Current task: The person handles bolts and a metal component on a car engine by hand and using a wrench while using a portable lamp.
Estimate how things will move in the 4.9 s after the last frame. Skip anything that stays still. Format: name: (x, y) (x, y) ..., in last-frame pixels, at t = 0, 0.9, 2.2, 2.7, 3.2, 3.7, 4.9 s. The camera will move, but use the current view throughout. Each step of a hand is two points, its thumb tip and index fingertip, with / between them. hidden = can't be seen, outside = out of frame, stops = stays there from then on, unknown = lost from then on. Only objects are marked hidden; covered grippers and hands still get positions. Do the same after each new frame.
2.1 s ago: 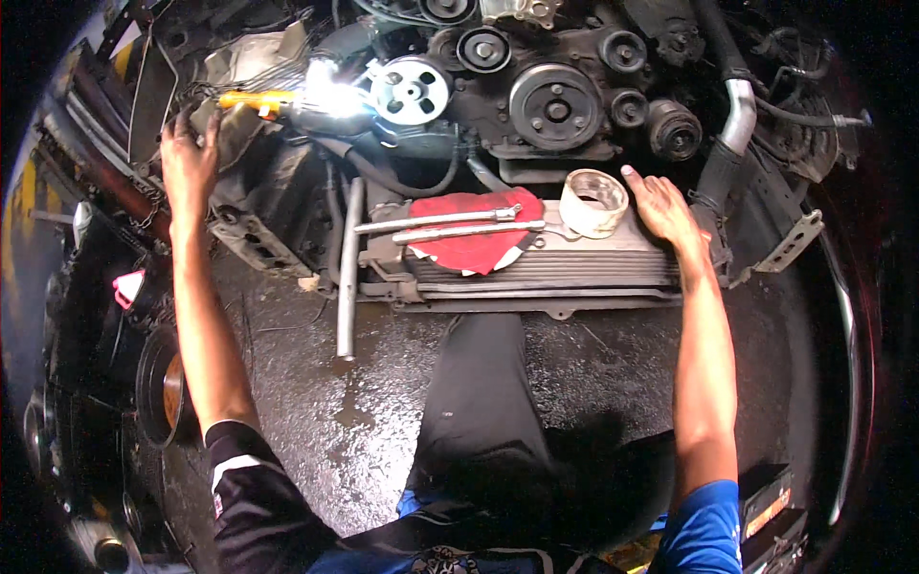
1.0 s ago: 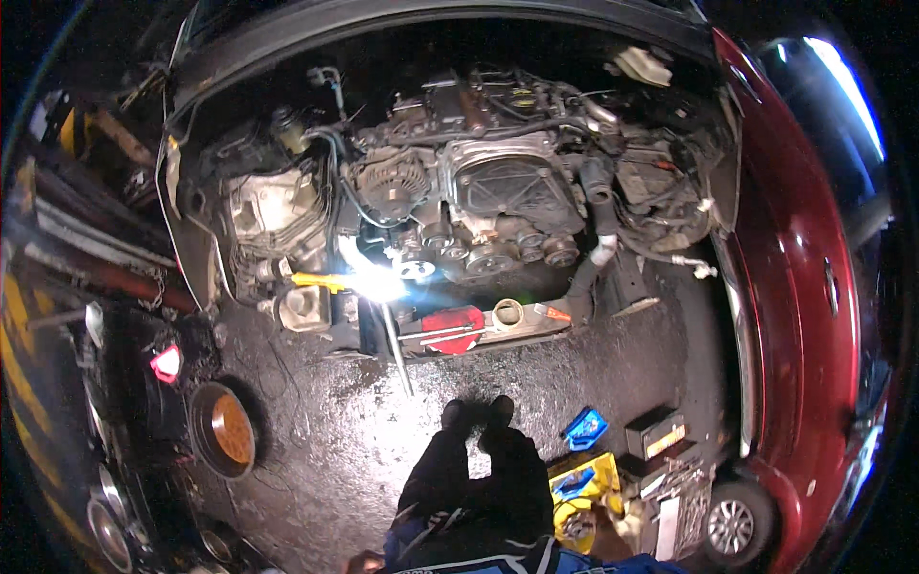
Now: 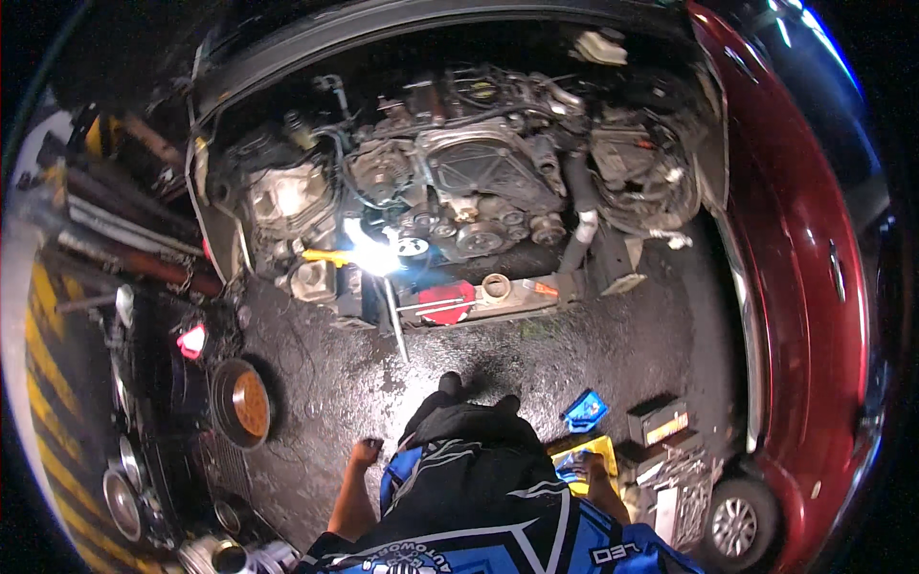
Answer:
long screwdriver with amber handle: hidden (458, 103) (383, 303) (337, 260) (321, 199) (311, 178) (321, 164)
left hand: (387, 443)/(381, 441) (311, 400)/(315, 396) (280, 361)/(285, 360) (272, 309)/(284, 285) (263, 242)/(275, 209) (271, 204)/(281, 179) (281, 173)/(291, 156)
right hand: (578, 452)/(569, 456) (449, 110)/(477, 101) (353, 364)/(359, 355) (324, 284)/(319, 283) (312, 208)/(306, 205) (321, 181)/(314, 178) (325, 157)/(311, 157)

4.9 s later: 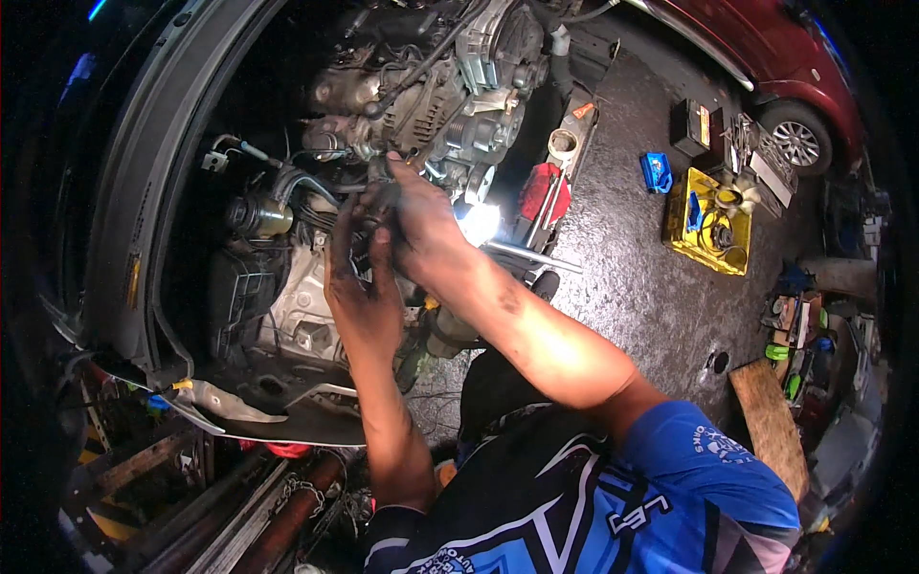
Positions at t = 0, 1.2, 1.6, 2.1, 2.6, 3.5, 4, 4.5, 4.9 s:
long screwdriver with amber handle: (421, 155) (436, 152) (422, 149) (456, 151) (429, 149) (431, 146) (446, 149) (428, 146) (426, 144)
left hand: (382, 233)/(357, 202) (413, 207)/(400, 196) (392, 207)/(387, 193) (439, 201)/(422, 188) (414, 210)/(398, 193) (394, 202)/(384, 184) (451, 203)/(424, 180) (405, 193)/(393, 180) (419, 205)/(401, 184)
right hand: (397, 156)/(378, 176) (413, 180)/(391, 187) (394, 203)/(397, 164) (428, 192)/(421, 182) (401, 201)/(401, 184) (401, 210)/(404, 176) (433, 201)/(430, 169) (429, 210)/(427, 182) (422, 202)/(420, 176)

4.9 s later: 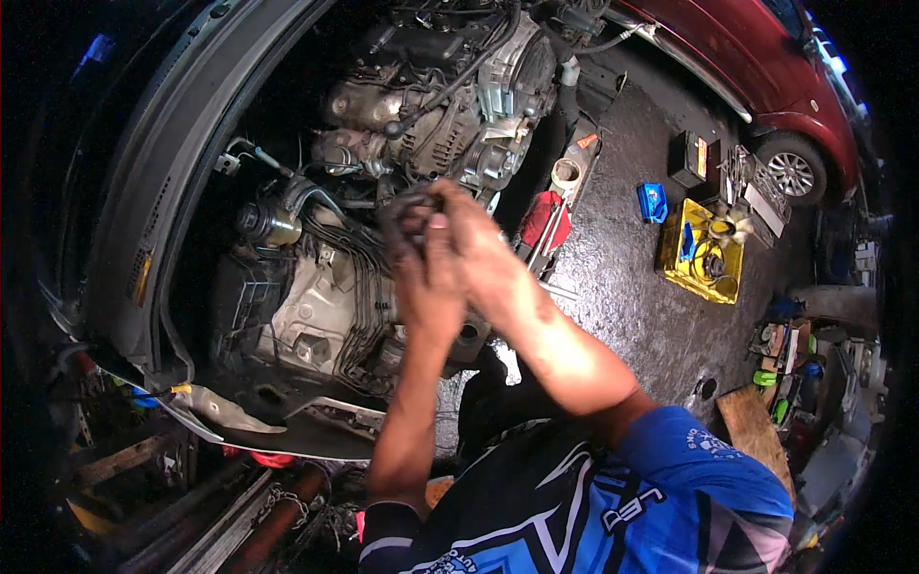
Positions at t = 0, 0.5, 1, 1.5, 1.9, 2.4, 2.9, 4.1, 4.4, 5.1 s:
long screwdriver with amber handle: (457, 169) (470, 176) (447, 174) (466, 176) (445, 169) (586, 204) (708, 251) (697, 100) (665, 47) outside
left hand: (450, 228)/(430, 206) (454, 225)/(435, 212) (433, 220)/(413, 201) (468, 226)/(444, 200) (412, 209)/(407, 196) (486, 358)/(474, 318) (504, 75)/(466, 63) (457, 84)/(443, 70) (484, 69)/(455, 62) (625, 94)/(613, 101)
right hand: (447, 225)/(446, 199) (438, 221)/(433, 201) (430, 215)/(420, 200) (449, 215)/(439, 213) (414, 209)/(413, 185) (589, 268)/(572, 270) (733, 290)/(725, 273) (758, 129)/(738, 121) (738, 71)/(720, 62) outside

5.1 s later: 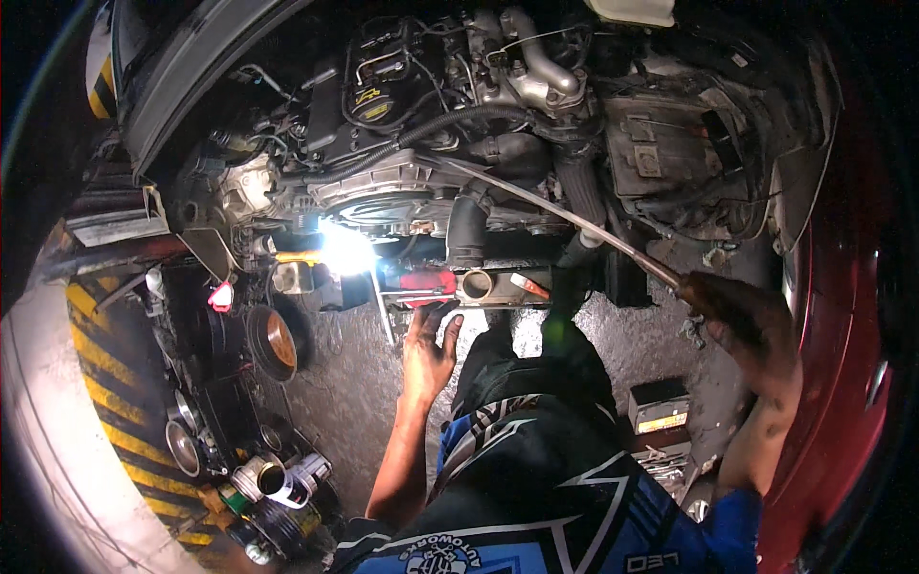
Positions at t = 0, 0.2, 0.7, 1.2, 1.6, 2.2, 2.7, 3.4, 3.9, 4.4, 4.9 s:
long screwdriver with amber handle: (596, 232) (587, 208) (605, 116) (564, 94) (523, 120) (527, 140) (553, 165) (559, 189) (574, 170) (576, 209) (585, 176)
left hand: (458, 320)/(450, 307) (461, 325)/(452, 315) (451, 325)/(442, 310) (585, 223)/(544, 135) (665, 133)/(608, 53) (679, 178)/(642, 111) (685, 223)/(664, 156) (654, 271)/(663, 206) (306, 202)/(317, 209) (328, 193)/(323, 187) (348, 206)/(317, 187)
right hand: (709, 331)/(704, 278) (708, 274)/(693, 238) (763, 112)/(765, 68) outside (733, 110)/(740, 77) (750, 121)/(758, 94) (690, 205)/(718, 189) (694, 224)/(727, 214) (721, 183)/(737, 188) (707, 209)/(730, 215) (711, 187)/(732, 187)

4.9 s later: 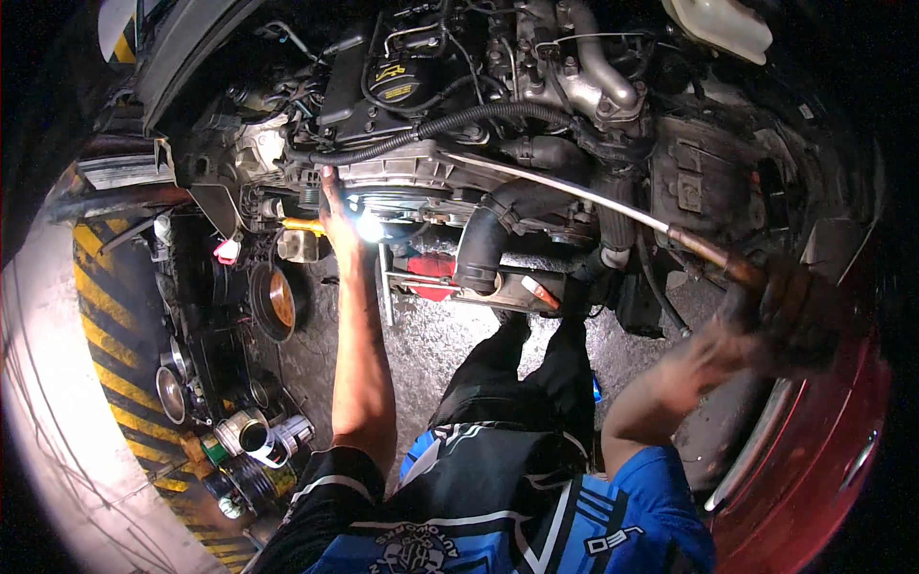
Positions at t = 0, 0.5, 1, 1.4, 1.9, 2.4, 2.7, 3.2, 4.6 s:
long screwdriver with amber handle: (625, 210) (602, 244) (601, 248) (603, 237) (642, 164) (631, 180) (627, 192) (620, 228) (587, 264)
left hand: (358, 188)/(326, 164) (366, 199)/(318, 169) (372, 197)/(319, 170) (370, 198)/(313, 170) (320, 167)/(321, 153) (322, 159)/(323, 145) (338, 176)/(313, 147) (313, 164)/(325, 165) (312, 175)/(314, 169)
right hand: (761, 259)/(782, 261) (738, 302)/(755, 298) (738, 323)/(751, 314) (731, 298)/(749, 299) (779, 227)/(805, 207) (795, 298)/(797, 267) (797, 333)/(791, 290) (719, 300)/(735, 283) (707, 327)/(716, 322)

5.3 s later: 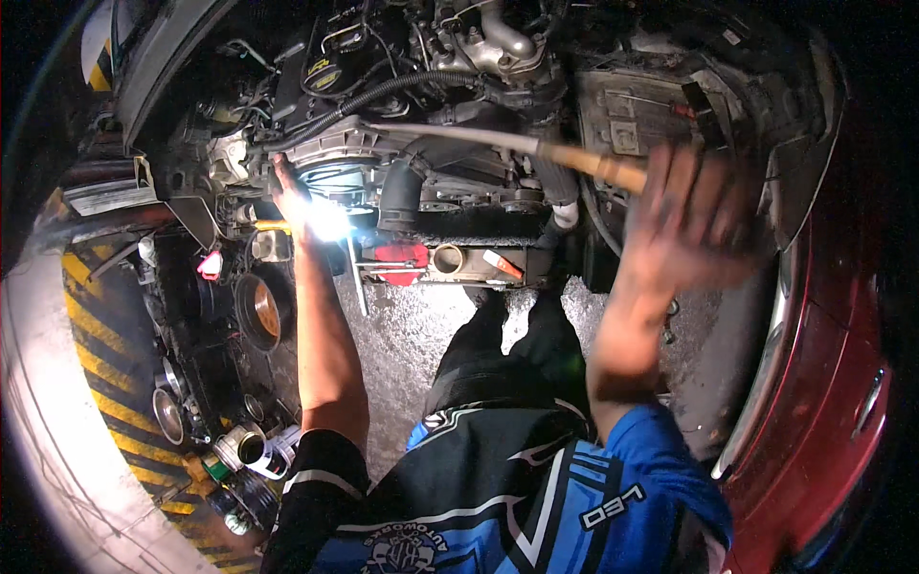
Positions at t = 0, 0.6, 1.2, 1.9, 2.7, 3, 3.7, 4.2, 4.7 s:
long screwdriver with amber handle: (520, 143) (556, 159) (252, 338) (297, 339) (307, 318) (292, 295) (259, 254) (294, 299) (287, 297)
left hand: (301, 167)/(279, 151) (338, 299)/(337, 307) (358, 353)/(361, 354) (328, 357)/(328, 328) (330, 324)/(333, 301) (315, 322)/(319, 291) (226, 290)/(243, 270) (249, 338)/(263, 332) (248, 346)/(257, 334)
right hand: (669, 176)/(673, 193) (831, 275)/(801, 274) (252, 391)/(269, 377) (275, 391)/(263, 364) (282, 331)/(278, 318) (263, 328)/(259, 299) (230, 293)/(225, 270) (268, 348)/(256, 325) (284, 297)/(288, 285)

